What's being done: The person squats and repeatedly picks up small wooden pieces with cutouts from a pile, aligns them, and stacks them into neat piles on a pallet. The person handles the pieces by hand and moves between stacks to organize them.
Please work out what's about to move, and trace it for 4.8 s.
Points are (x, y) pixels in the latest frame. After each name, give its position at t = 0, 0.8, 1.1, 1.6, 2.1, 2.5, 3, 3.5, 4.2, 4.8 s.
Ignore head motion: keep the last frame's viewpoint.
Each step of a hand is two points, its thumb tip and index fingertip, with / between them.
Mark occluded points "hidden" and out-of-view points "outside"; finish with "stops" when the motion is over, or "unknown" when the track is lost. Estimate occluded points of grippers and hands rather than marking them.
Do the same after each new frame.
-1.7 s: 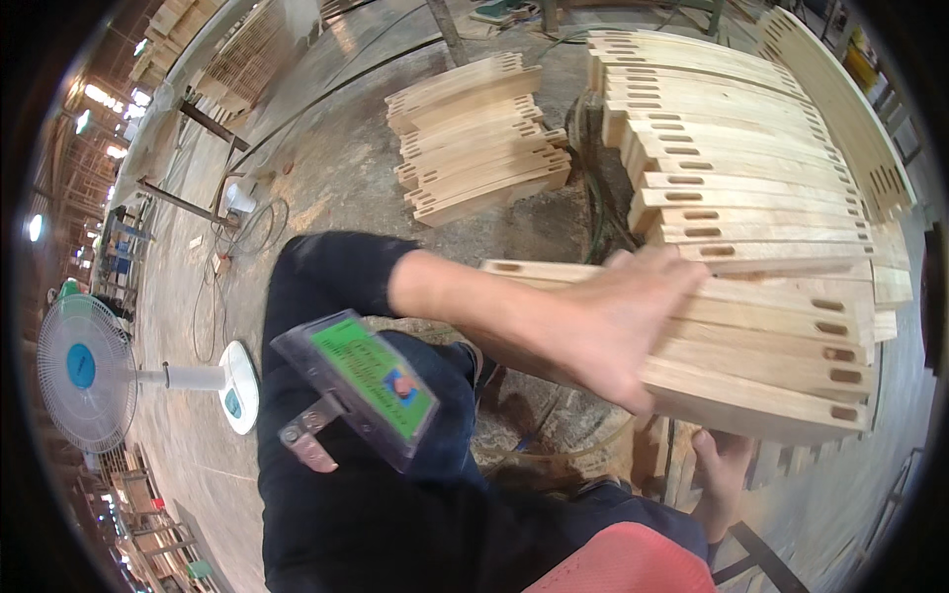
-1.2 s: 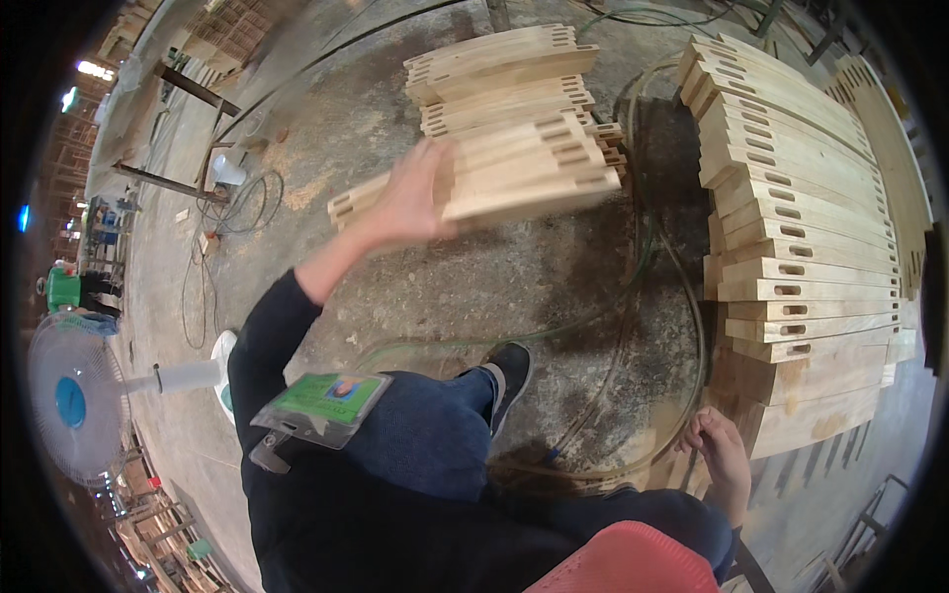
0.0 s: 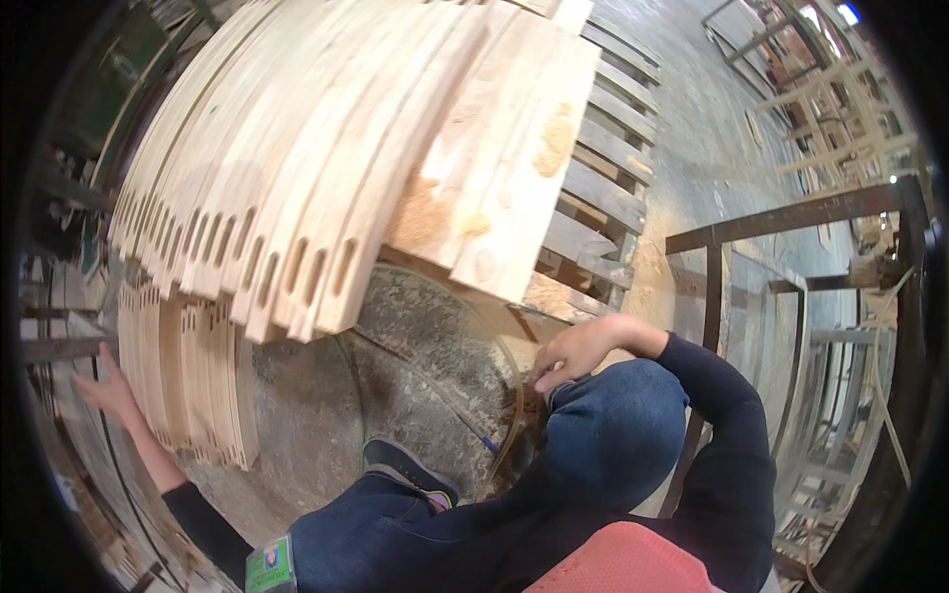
bundle of slotted wooden slats: hidden hidden hidden (610, 69) (657, 212) (662, 207) (590, 221) (613, 210) (598, 226) (597, 231)
left hand: (102, 333)/(70, 356) (403, 156)/(360, 83) (395, 154)/(356, 77) (391, 161)/(369, 81) (591, 207)/(580, 124) (683, 229)/(617, 178) (594, 257)/(580, 187) (629, 226)/(611, 153) (608, 268)/(596, 196) (615, 257)/(588, 202)
right hand: (543, 388)/(538, 382) (572, 38)/(565, 52) (558, 37)/(542, 40) (615, 70)/(603, 77) (674, 229)/(648, 229) (679, 258)/(650, 239) (670, 249)/(664, 237) (646, 260)/(637, 248) (653, 257)/(647, 251) (632, 245)/(609, 233)

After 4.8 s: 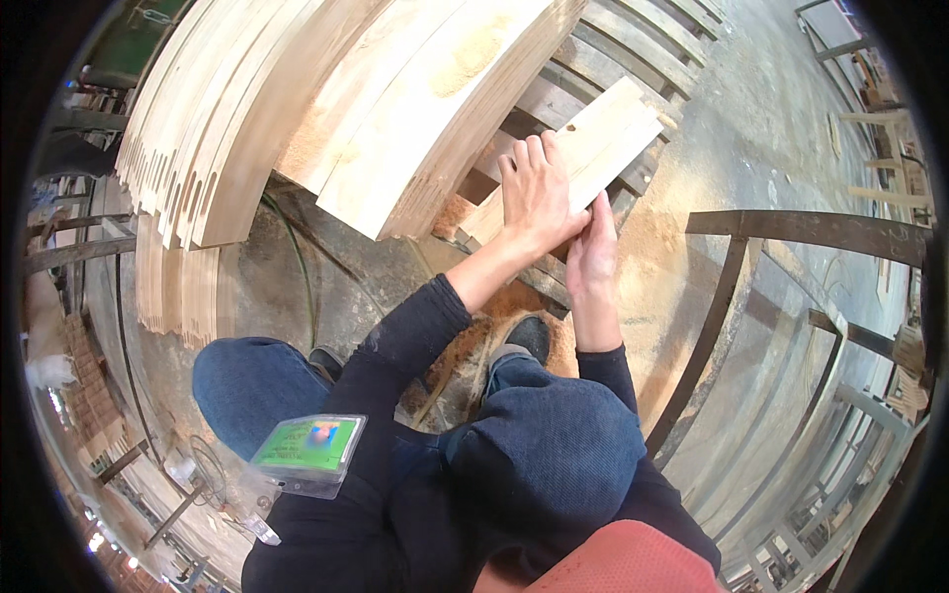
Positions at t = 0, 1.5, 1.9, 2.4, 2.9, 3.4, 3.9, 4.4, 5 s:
bundle of slotted wooden slats: (566, 170) (603, 198) (593, 203) (553, 188) (551, 202) (533, 206) (533, 199) (606, 170) (644, 120)
left hand: (584, 206)/(552, 133) (577, 168)/(600, 185) (590, 151)/(568, 182) (559, 176)/(515, 144) (539, 190)/(522, 158) (519, 163)/(519, 148) (566, 215)/(522, 133) (617, 178)/(571, 113) (605, 201)/(599, 175)
right hand: (610, 196)/(592, 177) (676, 198)/(626, 155) (666, 172)/(616, 143) (610, 156)/(624, 146) (610, 177)/(609, 158) (577, 174)/(588, 157) (613, 188)/(586, 165) (648, 160)/(614, 142) (619, 112)/(683, 83)

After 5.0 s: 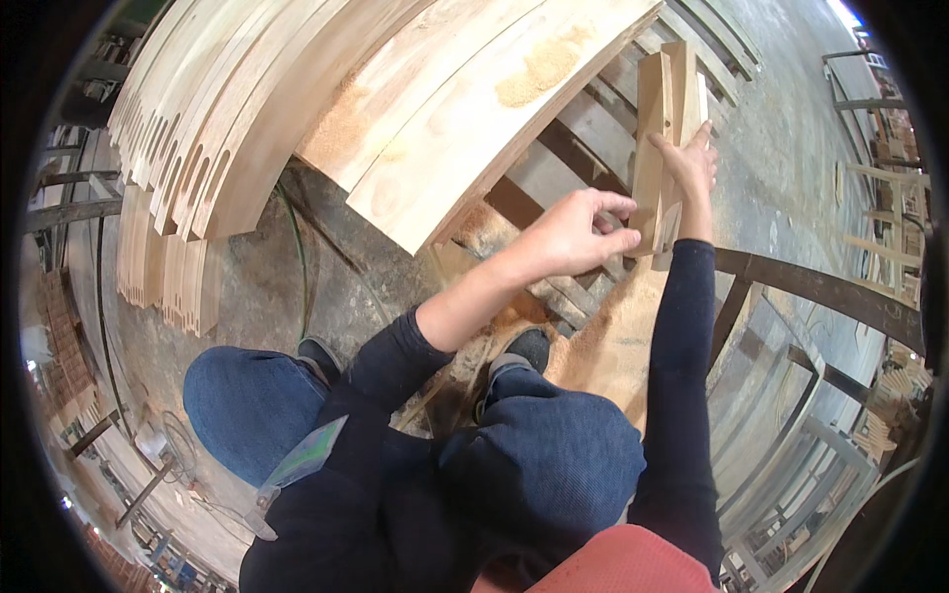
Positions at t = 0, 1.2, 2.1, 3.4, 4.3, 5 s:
bundle of slotted wooden slats: (670, 148) (295, 320) (159, 258) hidden hidden hidden
bundle of slotted wooden slats: (512, 101) (512, 101) (512, 101) (504, 96) (558, 114) (629, 186)
left hand: (638, 235)/(631, 204) (335, 391)/(265, 231) (174, 278)/(138, 251) (378, 200)/(403, 206) (463, 232)/(459, 237) (630, 239)/(566, 132)
right hand: (648, 137)/(714, 120) (420, 383)/(367, 333) (374, 296)/(381, 314) (525, 133)/(540, 125) (544, 91)/(558, 94) (647, 207)/(617, 168)

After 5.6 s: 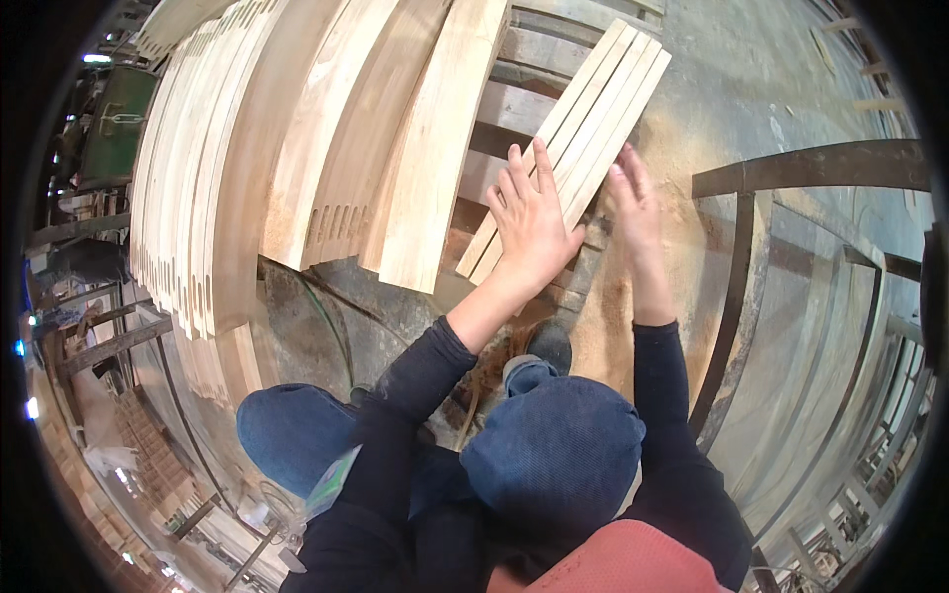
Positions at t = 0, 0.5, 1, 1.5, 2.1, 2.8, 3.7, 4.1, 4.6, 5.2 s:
bundle of slotted wooden slats: (566, 156) (555, 157) (557, 149) (552, 154) (555, 150) (574, 185) (558, 190) (564, 193) (568, 184) (592, 158)
left hand: (576, 226)/(534, 140) (596, 161)/(527, 95) (578, 172)/(530, 112) (570, 169)/(515, 101) (578, 188)/(538, 124) (562, 153)/(581, 150) (513, 175)/(520, 156) (526, 193)/(540, 176) (548, 198)/(513, 153) (623, 195)/(558, 106)
right hand: (612, 164)/(629, 146) (597, 139)/(624, 112) (580, 171)/(614, 139) (572, 158)/(595, 135) (582, 184)/(600, 169) (647, 128)/(582, 103) (610, 150)/(623, 136) (623, 157)/(619, 136) (626, 163)/(617, 141) (644, 168)/(636, 150)

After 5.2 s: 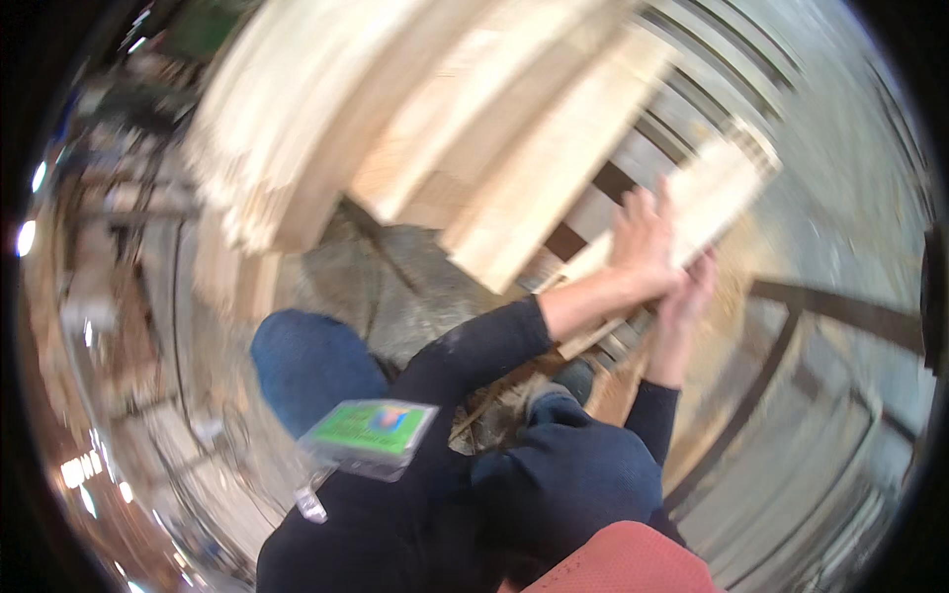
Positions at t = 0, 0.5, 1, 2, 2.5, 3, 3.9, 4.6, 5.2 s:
bundle of slotted wooden slats: (667, 230) (624, 197) (255, 45) (245, 65) stops
bundle of slotted wooden slats: (560, 156) (560, 156) (560, 156) (532, 144) (579, 180) (585, 197) (596, 184) (611, 162) (582, 175)
left hand: (683, 273)/(656, 173) (645, 254)/(627, 103) (239, 32)/outside (436, 256)/(430, 264) (531, 233)/(517, 236) (616, 201)/(580, 156) (595, 222)/(576, 134) (592, 206)/(569, 112) (589, 207)/(567, 121)
right hand: (705, 253)/(701, 233) (767, 203)/(720, 147) (547, 117)/(571, 98) (510, 160)/(539, 174) (593, 192)/(568, 192) (621, 232)/(572, 212) (612, 213)/(636, 201) (598, 201)/(655, 173) (604, 218)/(612, 206)

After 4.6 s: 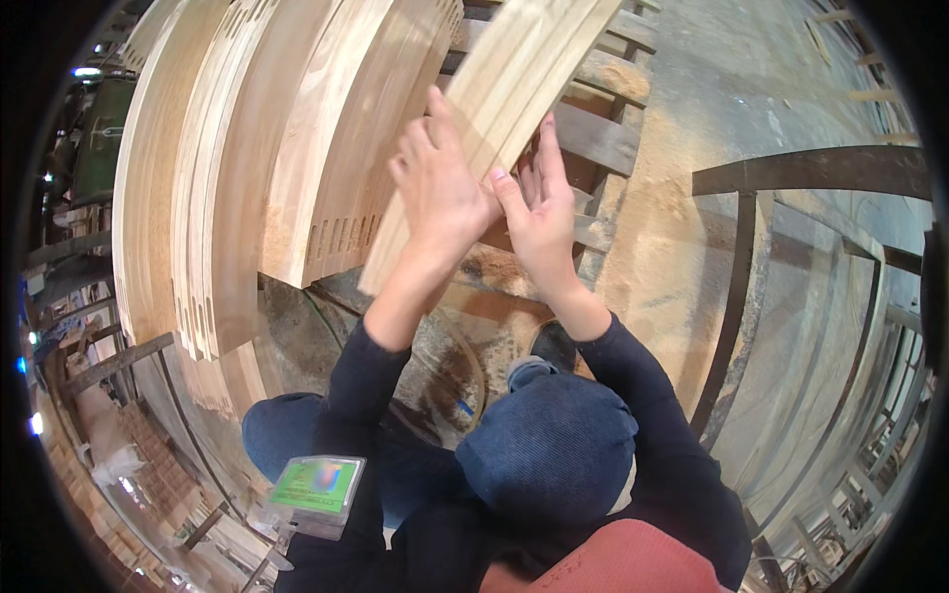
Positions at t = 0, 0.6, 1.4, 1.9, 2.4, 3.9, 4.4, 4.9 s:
bundle of slotted wooden slats: (489, 126) (482, 147) (520, 180) (480, 207) (508, 216) (186, 162) (181, 167) (85, 204)
left hand: (498, 174)/(434, 96) (504, 174)/(450, 101) (460, 154)/(492, 170) (475, 163)/(462, 147) (509, 178)/(492, 141) (176, 136)/(129, 102) (215, 162)/(183, 108) (136, 381)/(125, 321)
right hand: (490, 170)/(546, 116) (520, 180)/(529, 163) (574, 115)/(550, 98) (511, 128)/(544, 105) (557, 141)/(556, 126) (243, 12)/(284, 7) (349, 87)/(381, 84) (199, 361)/(220, 390)

